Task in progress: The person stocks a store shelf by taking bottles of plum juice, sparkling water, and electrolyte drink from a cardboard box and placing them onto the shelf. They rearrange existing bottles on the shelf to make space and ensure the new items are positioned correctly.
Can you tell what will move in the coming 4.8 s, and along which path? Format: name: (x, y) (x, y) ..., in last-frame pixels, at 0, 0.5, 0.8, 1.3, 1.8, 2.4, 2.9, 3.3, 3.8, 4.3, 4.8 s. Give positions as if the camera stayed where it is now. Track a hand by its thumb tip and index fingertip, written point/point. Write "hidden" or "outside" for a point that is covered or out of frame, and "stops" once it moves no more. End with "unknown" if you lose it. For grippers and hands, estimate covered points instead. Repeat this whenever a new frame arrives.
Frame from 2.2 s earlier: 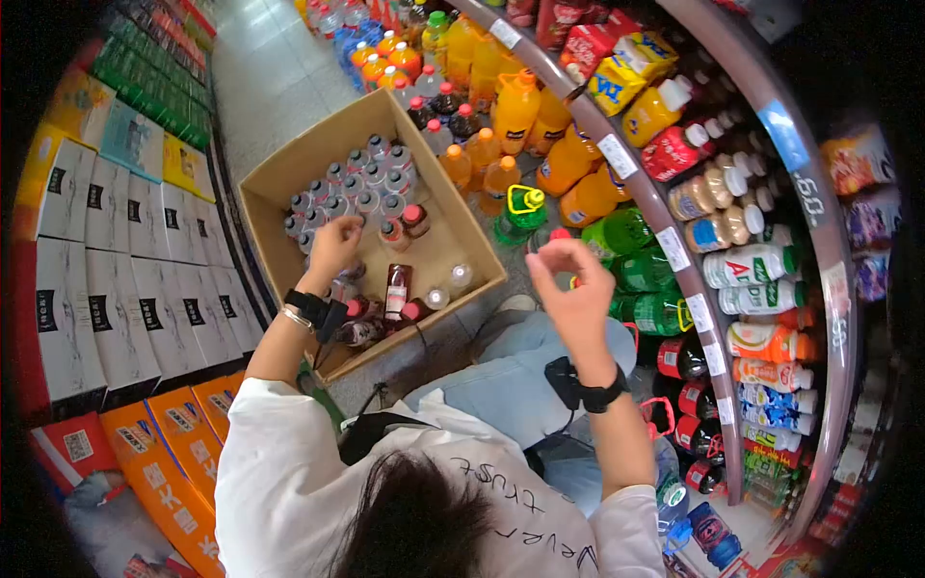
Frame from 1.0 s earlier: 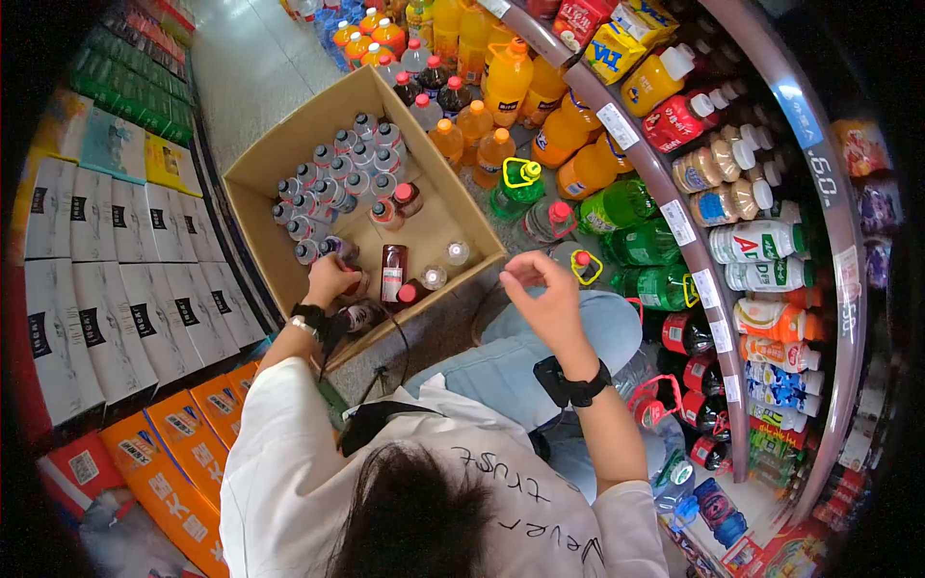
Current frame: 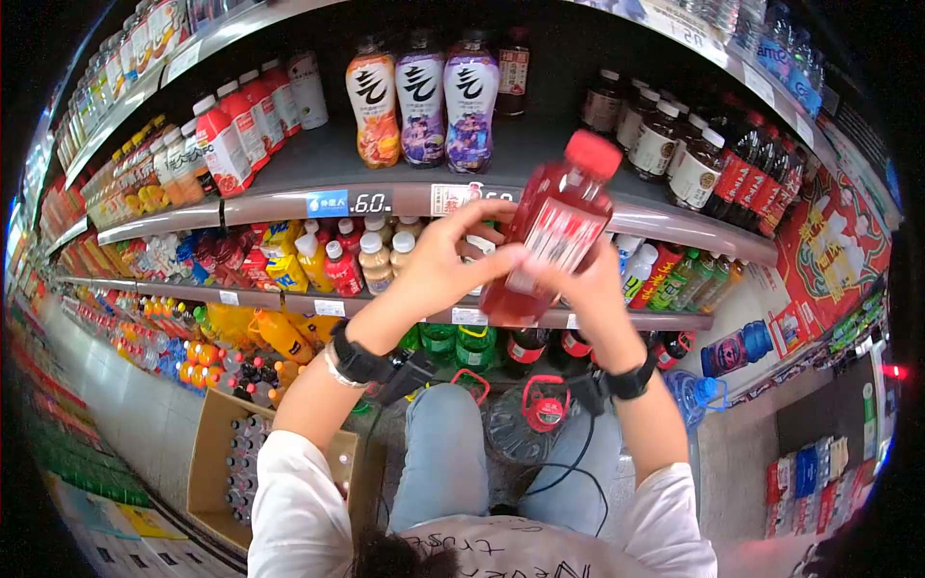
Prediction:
red-capped plum juice bottle: (549, 234) (565, 110) (558, 113) (559, 112) (563, 99) (556, 85) (558, 80) (556, 74) (542, 82) stops
left hand: (518, 257)/(512, 203) (536, 206)/(534, 162) (538, 206)/(533, 159) (536, 208)/(534, 166) (531, 216)/(535, 172) stops
right hand: (525, 267)/(543, 218) (552, 112)/(560, 95) (548, 117)/(551, 100) (530, 144)/(575, 119) (537, 125)/(558, 122) (540, 115)/(548, 103) (560, 115)/(539, 97) (545, 107)/(538, 92) (518, 55)/(538, 39) (516, 42)/(522, 26) (523, 42)/(535, 36)

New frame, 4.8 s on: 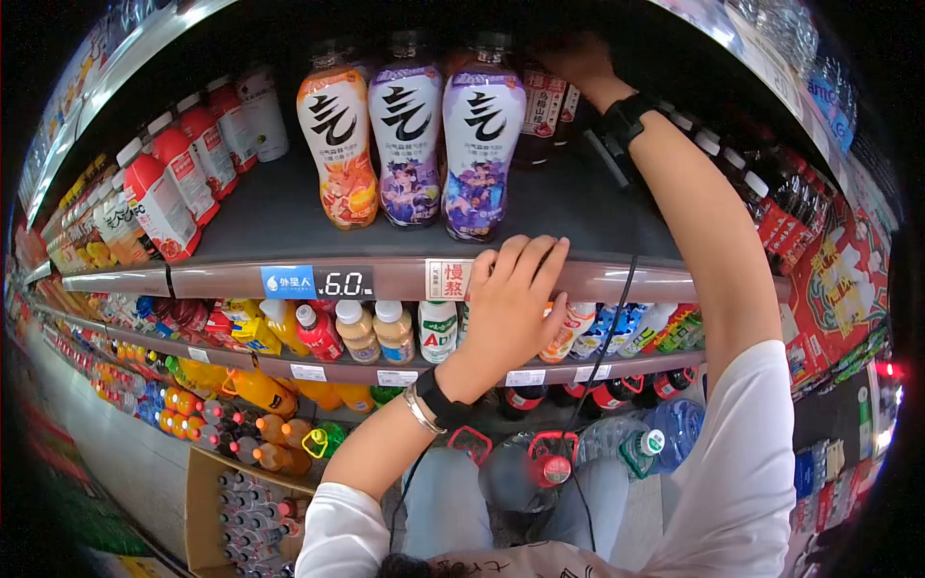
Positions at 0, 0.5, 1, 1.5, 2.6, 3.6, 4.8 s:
red-capped plum juice bottle: (541, 107) (565, 108) (564, 103) (563, 109) (564, 92) stops
right hand: (535, 49)/(547, 41) (559, 49)/(575, 35) (539, 94)/(550, 62) (538, 89)/(553, 80) (590, 93)/(591, 81) (306, 535)/(308, 531) (357, 569)/(319, 530)

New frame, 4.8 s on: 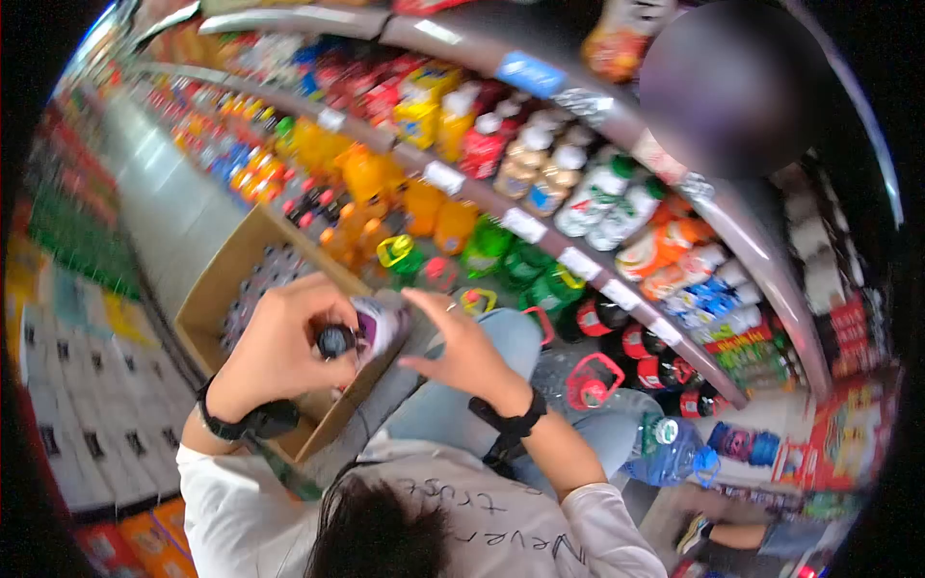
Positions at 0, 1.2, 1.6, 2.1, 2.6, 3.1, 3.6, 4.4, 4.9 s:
purple sparkling water bottle: (366, 329) (758, 120) (754, 108) (751, 94) (754, 94) (744, 89) (737, 78) (740, 71) hidden
left hand: (345, 358)/(341, 331) (634, 166)/(654, 143) (647, 159)/(668, 132) (618, 151)/(644, 117) stops
right hand: (407, 361)/(408, 293) (728, 120)/(748, 116) (722, 119)/(730, 115) (719, 108)/(732, 105) (714, 103)/(724, 103) (715, 106)/(726, 111) (716, 103)/(724, 108) (715, 98)/(721, 95) (767, 116)/(764, 124)

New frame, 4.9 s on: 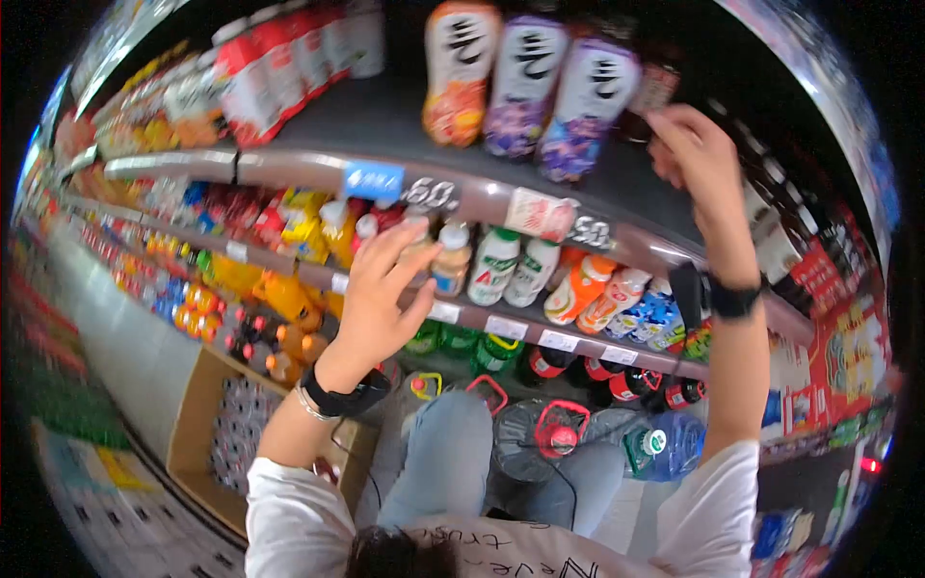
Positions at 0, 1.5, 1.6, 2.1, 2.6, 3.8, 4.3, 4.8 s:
purple sparkling water bottle: hidden (274, 482) (270, 478) (324, 463) (733, 417) (630, 84) (632, 76) hidden
left hand: (424, 283)/(439, 247) (276, 477)/(270, 479) (271, 474)/(266, 473) (335, 481)/(324, 461) (617, 364)/(638, 307) (549, 249)/(580, 211) (537, 270)/(566, 235) (311, 400)/(311, 387)
right hand: (650, 115)/(650, 124) (345, 431)/(350, 427) (348, 431)/(353, 427) (367, 467)/(357, 422) (614, 368)/(644, 310) (596, 108)/(614, 86) (599, 105)/(616, 102) (449, 398)/(472, 385)

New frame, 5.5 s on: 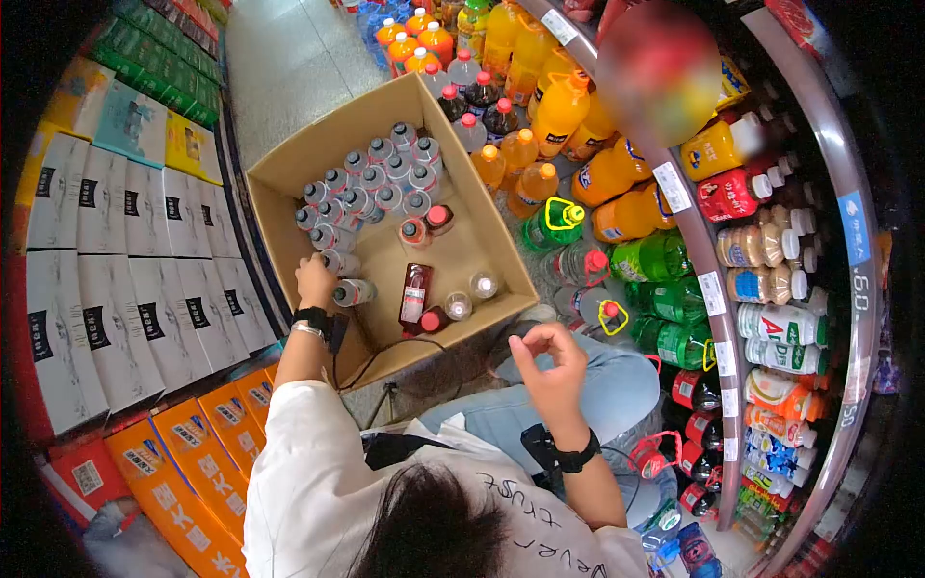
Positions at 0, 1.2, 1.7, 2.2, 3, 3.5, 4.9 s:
red-capped plum juice bottle: (434, 319) (434, 320) (609, 469) hidden hidden hidden hidden
left hand: (334, 268)/(324, 257) (438, 321)/(430, 306) (526, 411)/(536, 382) (788, 529)/(832, 501) (825, 442)/(851, 439) (824, 429)/(850, 428) (450, 307)/(453, 296)
right hand: (513, 339)/(525, 344) (552, 356)/(563, 359) (548, 408)/(589, 364) (757, 518)/(788, 485) unknown

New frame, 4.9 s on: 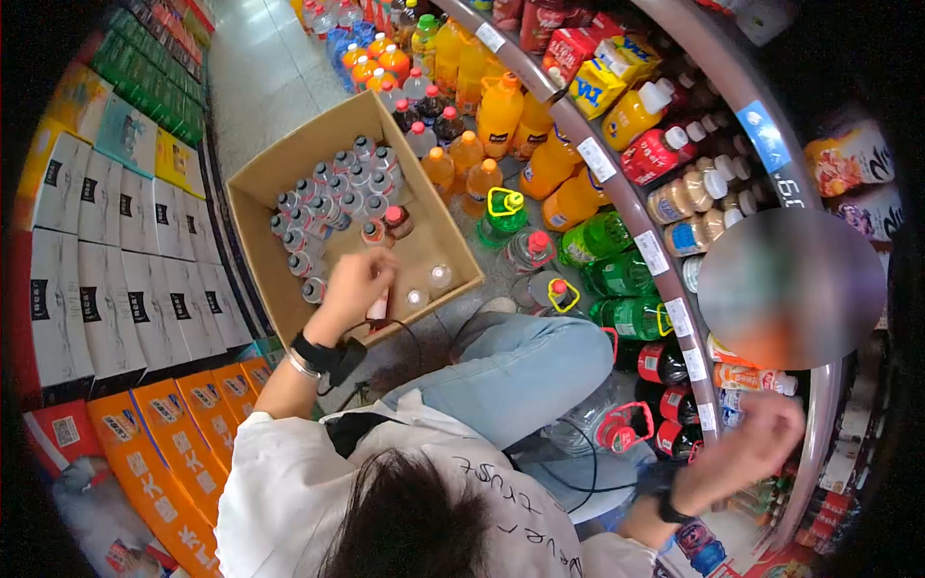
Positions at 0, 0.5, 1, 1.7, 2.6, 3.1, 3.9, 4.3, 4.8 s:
red-capped plum juice bottle: (397, 221) (397, 221) (404, 228) (487, 331) (679, 493) (804, 452) hidden (872, 393) (868, 406)
left hand: (390, 271)/(394, 262) (397, 227)/(391, 211) (401, 233)/(402, 218) (475, 342)/(491, 304) (628, 508)/(686, 463) (751, 479)/(804, 423) (811, 380)/(843, 374) (808, 363)/(840, 353) (805, 356)/(837, 350)
right hand: (765, 394)/(766, 401) (458, 310)/(468, 312) (483, 308)/(494, 308) (495, 347)/(521, 310) (646, 491)/(700, 468) (768, 472)/(800, 456) unknown

